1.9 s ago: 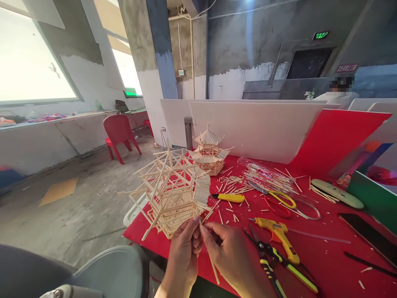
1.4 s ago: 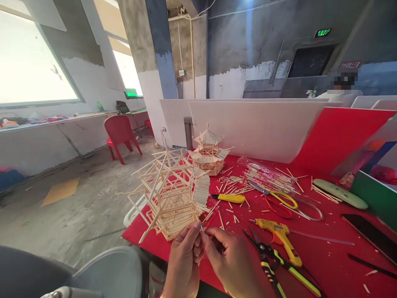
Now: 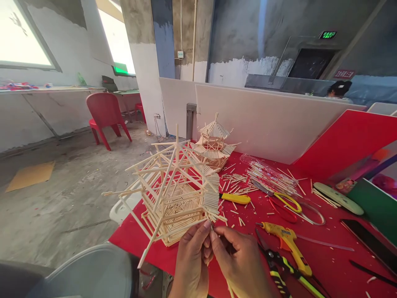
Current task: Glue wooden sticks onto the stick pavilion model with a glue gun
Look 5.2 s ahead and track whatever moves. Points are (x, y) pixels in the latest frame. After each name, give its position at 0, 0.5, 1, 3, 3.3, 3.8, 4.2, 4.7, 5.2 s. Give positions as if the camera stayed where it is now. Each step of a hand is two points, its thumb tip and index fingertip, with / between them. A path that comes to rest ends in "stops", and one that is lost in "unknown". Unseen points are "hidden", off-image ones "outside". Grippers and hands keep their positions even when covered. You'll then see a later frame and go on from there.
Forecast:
yellow and black snips: (275, 260) (275, 260) (275, 260) hidden (274, 284) (265, 251) (263, 248) (267, 265) (276, 290)
long wooden stick: (230, 289) (236, 294) (237, 296) (250, 286) (251, 287) (249, 279) (247, 275) outside (283, 268)
left hand: (211, 222)/(207, 239) (211, 221)/(206, 240) (211, 220)/(206, 238) (216, 221)/(207, 232) (216, 220)/(208, 232) (215, 220)/(207, 232) (214, 220)/(207, 231) (219, 232)/(212, 242) (239, 250)/(231, 241)

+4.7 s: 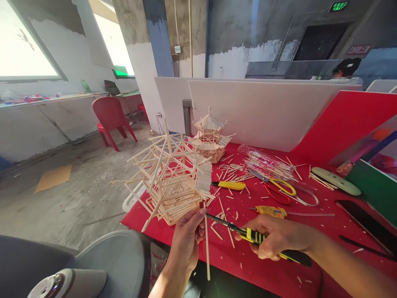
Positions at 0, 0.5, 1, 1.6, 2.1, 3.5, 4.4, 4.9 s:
yellow and black snips: (249, 235) (261, 257) (257, 250) (253, 239) (252, 239) (257, 237) (237, 239) (235, 240)
long wooden stick: (207, 244) (241, 223) stops
short wooden stick piece: hidden (220, 213) (225, 216) (236, 217) (224, 214) hidden (214, 211) (212, 215)
left hand: (207, 209)/(202, 218) (222, 221)/(219, 217) (228, 223)/(223, 225) (237, 225)/(237, 229) (236, 222)/(232, 238) (230, 214)/(227, 201) (217, 218)/(213, 217) (214, 220)/(214, 222)
right hand: (264, 258)/(250, 251) (266, 282)/(253, 264) (260, 274)/(238, 241) (260, 265)/(240, 241) (260, 264)/(241, 240) (263, 257)/(248, 240) (243, 259)/(239, 220) (240, 258)/(235, 223)

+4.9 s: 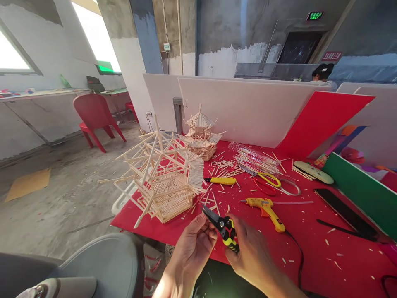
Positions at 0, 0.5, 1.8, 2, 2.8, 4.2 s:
yellow and black snips: (226, 231) (244, 233) stops
yellow hot glue gun: (264, 206) (264, 206) (264, 206) (264, 206) (264, 201) (212, 182)
short wooden stick piece: (204, 209) (194, 201) (193, 193) stops
left hand: (206, 214)/(206, 215) (197, 205)/(194, 201) (194, 195)/(191, 197) (194, 196)/(192, 197) (195, 195)/(192, 198) (196, 201)/(193, 198)
right hand: (232, 247)/(226, 215) (243, 240)/(250, 221) (231, 202)/(228, 197) (270, 209)/(271, 205) (270, 212)/(269, 207) (223, 186)/(222, 177)

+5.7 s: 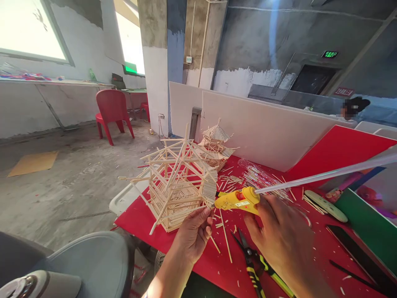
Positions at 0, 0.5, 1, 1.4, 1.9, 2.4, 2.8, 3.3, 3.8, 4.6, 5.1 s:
yellow hot glue gun: (242, 199) (247, 199) (251, 199) (248, 197) (237, 194) (236, 194) (236, 195) (236, 195) (235, 198) (238, 201) (241, 200)
right hand: (252, 207)/(252, 200) (254, 208)/(253, 197) (256, 209)/(253, 197) (252, 206)/(251, 194) (246, 202)/(244, 192) (244, 203)/(244, 192) (244, 202)/(244, 192) (244, 203)/(244, 192) (245, 205)/(244, 196) (248, 207)/(246, 197) (248, 206)/(249, 196)

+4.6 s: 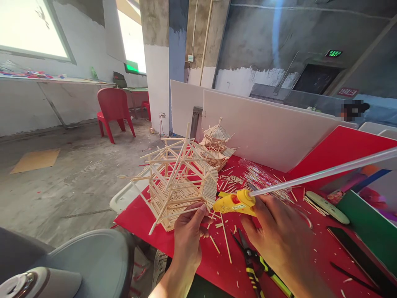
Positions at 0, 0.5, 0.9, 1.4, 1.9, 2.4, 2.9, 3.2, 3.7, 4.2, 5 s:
yellow hot glue gun: (239, 202) (241, 201) (240, 201) (238, 200) (233, 197) stops
right hand: (248, 208)/(247, 198) (249, 207)/(250, 196) (249, 207)/(249, 196) (246, 205)/(247, 198) (242, 202)/(241, 193) stops

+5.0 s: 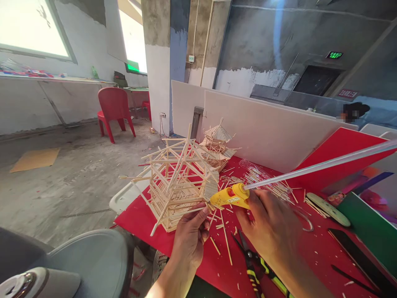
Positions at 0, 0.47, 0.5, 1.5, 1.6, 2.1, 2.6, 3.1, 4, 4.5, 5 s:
yellow hot glue gun: (234, 196) (235, 196) (235, 196) (239, 198) (240, 198) (244, 199) stops
right hand: (245, 202)/(243, 192) (245, 202)/(244, 193) (245, 202)/(244, 193) (247, 204)/(248, 193) (248, 204)/(248, 193) (253, 206)/(252, 195) (251, 203)/(251, 193) (252, 204)/(252, 194) (256, 206)/(255, 196) (253, 204)/(253, 194) (253, 204)/(253, 194)

